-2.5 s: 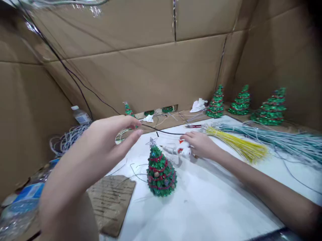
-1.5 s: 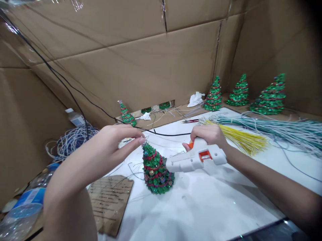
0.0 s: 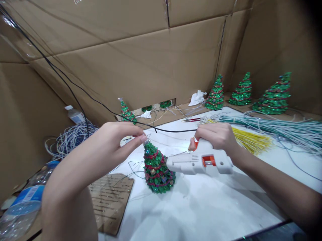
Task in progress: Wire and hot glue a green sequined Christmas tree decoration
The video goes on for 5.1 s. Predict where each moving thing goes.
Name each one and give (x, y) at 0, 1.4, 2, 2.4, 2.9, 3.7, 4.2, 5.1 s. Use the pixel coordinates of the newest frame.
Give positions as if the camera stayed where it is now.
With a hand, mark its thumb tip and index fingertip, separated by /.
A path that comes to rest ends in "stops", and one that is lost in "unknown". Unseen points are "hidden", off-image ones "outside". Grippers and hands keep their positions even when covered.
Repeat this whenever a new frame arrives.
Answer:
right hand: (195, 135)/(200, 142) (196, 136)/(200, 142) (196, 136)/(201, 141) (194, 137)/(200, 141) (196, 135)/(200, 141) (194, 136)/(200, 142) (191, 139)/(201, 141) (190, 141)/(199, 142)

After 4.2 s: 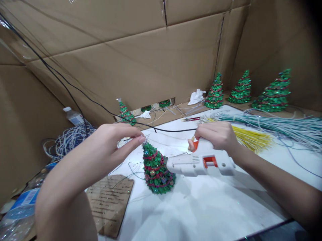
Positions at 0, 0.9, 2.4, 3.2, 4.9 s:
white hot glue gun with orange trigger: (203, 163) (203, 164) (210, 147) (181, 147) (171, 148)
right hand: (190, 139)/(200, 141) (189, 141)/(199, 142) (193, 135)/(205, 135) (193, 141)/(188, 134) (184, 143)/(178, 141)

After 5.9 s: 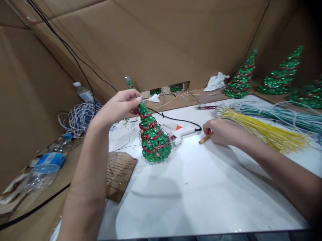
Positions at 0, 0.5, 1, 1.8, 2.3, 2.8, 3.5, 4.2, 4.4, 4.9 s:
green sequined Christmas tree with red garland: (153, 137) (150, 135) (153, 134) (152, 133) (152, 134) (153, 134) (152, 132) (153, 132) (153, 132) (146, 131)
wooden-handled awl: (205, 139) (198, 120) (179, 95) (177, 104) (177, 117) (176, 96) (180, 106) (174, 107) (172, 105) (173, 101)
left hand: (144, 101)/(143, 104) (143, 99)/(141, 101) (146, 95)/(146, 101) (143, 91)/(146, 101) (144, 91)/(146, 102) (145, 91)/(146, 101) (145, 90)/(147, 101) (147, 90)/(149, 101) (146, 89)/(147, 101) (143, 89)/(144, 101)
right hand: (214, 136)/(208, 137) (191, 127)/(193, 126) (167, 100)/(167, 106) (165, 109)/(167, 116) (162, 119)/(163, 124) (167, 102)/(168, 110) (169, 110)/(170, 119) (162, 112)/(166, 120) (162, 110)/(168, 119) (162, 108)/(165, 116)

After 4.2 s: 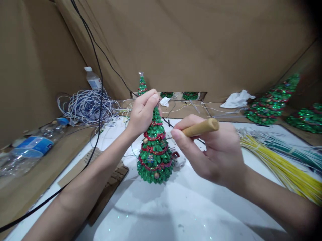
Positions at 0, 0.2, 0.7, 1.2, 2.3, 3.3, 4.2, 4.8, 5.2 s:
green sequined Christmas tree with red garland: (155, 149) (154, 148) (145, 145) (146, 148) (149, 153) (137, 155) (133, 189) (128, 190) (150, 180)
wooden-handled awl: (196, 129) (190, 125) (192, 120) (194, 117) (232, 175) (229, 170) (223, 164) (222, 162) (224, 160)
left hand: (160, 93)/(159, 108) (160, 93)/(157, 107) (156, 92)/(154, 106) (157, 93)/(155, 107) (155, 101)/(153, 114) (105, 174)/(111, 171) outside outside outside
right hand: (176, 132)/(179, 145) (177, 128)/(182, 143) (177, 126)/(178, 136) (180, 123)/(180, 125) (241, 179)/(229, 175) (241, 179)/(229, 172) (233, 171)/(222, 166) (232, 170)/(220, 163) (234, 169)/(221, 162)

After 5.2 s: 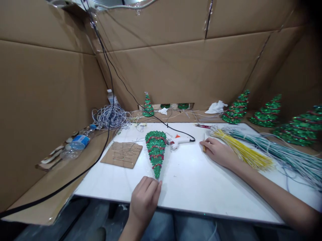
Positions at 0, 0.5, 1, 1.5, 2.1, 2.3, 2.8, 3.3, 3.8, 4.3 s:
bundle of yellow wires: (241, 149) (241, 149) (241, 149) (238, 149) (238, 149) (238, 148) (240, 148) (241, 149) (237, 148) (241, 158)
left hand: (158, 183)/(160, 190) (162, 182)/(162, 190) (161, 182)/(162, 188) (161, 183)/(162, 188) (160, 184)/(161, 189) (160, 184)/(161, 189) (160, 183)/(161, 188) (214, 188)/(215, 186) (219, 140)/(219, 134) (223, 141)/(225, 141)
right hand: (206, 148)/(201, 146) (218, 133)/(214, 130) (214, 131)/(214, 127) (215, 128)/(216, 125) (214, 130)/(214, 126) (214, 129)/(215, 126) (214, 128)/(214, 125) (218, 134)/(218, 131) (223, 132)/(219, 129) (220, 141)/(215, 141)

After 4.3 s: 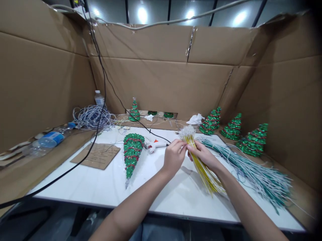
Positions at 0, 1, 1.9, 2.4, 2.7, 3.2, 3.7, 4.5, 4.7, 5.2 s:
bundle of yellow wires: (199, 161) (202, 160) (204, 163) (208, 162) (207, 162) (202, 154) (199, 155) stops
single yellow wire: hidden hidden hidden hidden hidden hidden (191, 137) (193, 120) (185, 124) (150, 124)
left hand: (187, 145)/(189, 146) (184, 143)/(184, 145) (171, 134)/(169, 136) (186, 149)/(184, 143) (188, 154)/(184, 145) (186, 154)/(183, 147) (185, 155)/(185, 150) (186, 156)/(189, 154) (185, 153)/(190, 151) (142, 129)/(146, 120)
right hand: (187, 146)/(184, 146) (187, 148)/(184, 142) (189, 161)/(186, 154) (196, 144)/(194, 144) (195, 143)/(192, 144) (190, 142)/(190, 141) (191, 137)/(192, 135) (199, 101)/(201, 97) (195, 98)/(193, 98) (161, 115)/(161, 114)

